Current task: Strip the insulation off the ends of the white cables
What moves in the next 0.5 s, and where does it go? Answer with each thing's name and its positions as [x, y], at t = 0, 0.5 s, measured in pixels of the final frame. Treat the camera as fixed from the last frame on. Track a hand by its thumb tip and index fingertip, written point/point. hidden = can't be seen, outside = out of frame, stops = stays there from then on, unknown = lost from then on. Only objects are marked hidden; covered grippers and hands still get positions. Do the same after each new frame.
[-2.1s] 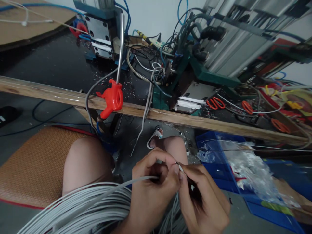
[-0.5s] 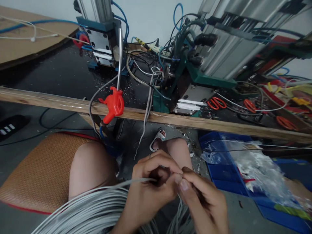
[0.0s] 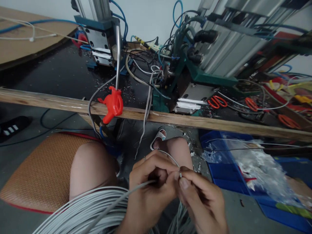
left hand: [179, 168]/[181, 178] [172, 163]/[175, 173]
right hand: [180, 176]/[170, 188] [176, 174]/[164, 171]

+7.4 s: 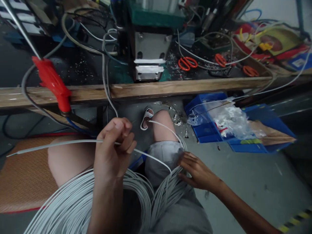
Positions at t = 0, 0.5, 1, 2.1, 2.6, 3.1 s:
single white cable: [100, 142] [147, 188] outside hidden hidden [129, 125]
left hand: [126, 119]/[127, 128] [195, 147]/[185, 158] unknown
right hand: [177, 172]/[177, 168] [199, 182]/[187, 172] unknown

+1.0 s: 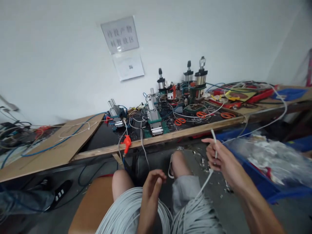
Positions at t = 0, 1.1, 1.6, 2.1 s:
single white cable: [213, 168] [144, 158] [148, 155] [150, 153]
left hand: [162, 174]/[164, 174] [141, 148]/[143, 158] unknown

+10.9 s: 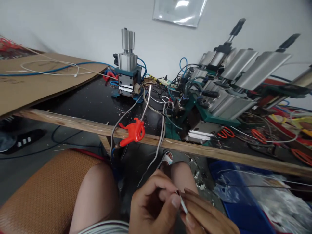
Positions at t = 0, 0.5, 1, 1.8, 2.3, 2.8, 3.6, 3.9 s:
bundle of white cables: [107, 228] [107, 228] [107, 228] outside outside outside outside outside

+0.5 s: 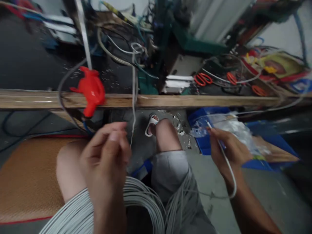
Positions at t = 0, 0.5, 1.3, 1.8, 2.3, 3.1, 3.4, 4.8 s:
bundle of white cables: [132, 195] [132, 195] outside outside outside outside outside outside
left hand: [120, 129]/[127, 124] [125, 125]/[136, 130] outside/[144, 231] outside outside outside outside unknown
right hand: [206, 136]/[206, 134] [194, 207]/[184, 185] outside outside outside outside outside unknown

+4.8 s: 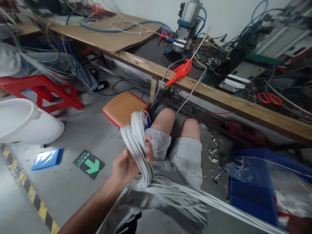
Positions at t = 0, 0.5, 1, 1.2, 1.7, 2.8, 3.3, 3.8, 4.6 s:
bundle of white cables: [141, 159] [137, 152] [203, 147] [203, 176] [206, 168] [191, 125] [197, 128] [210, 133] [192, 125]
left hand: [123, 154]/[147, 144] [83, 90]/[85, 103] [210, 116]/[199, 117] [233, 161]/[227, 158] [229, 151]/[224, 149] [212, 146]/[211, 144] unknown

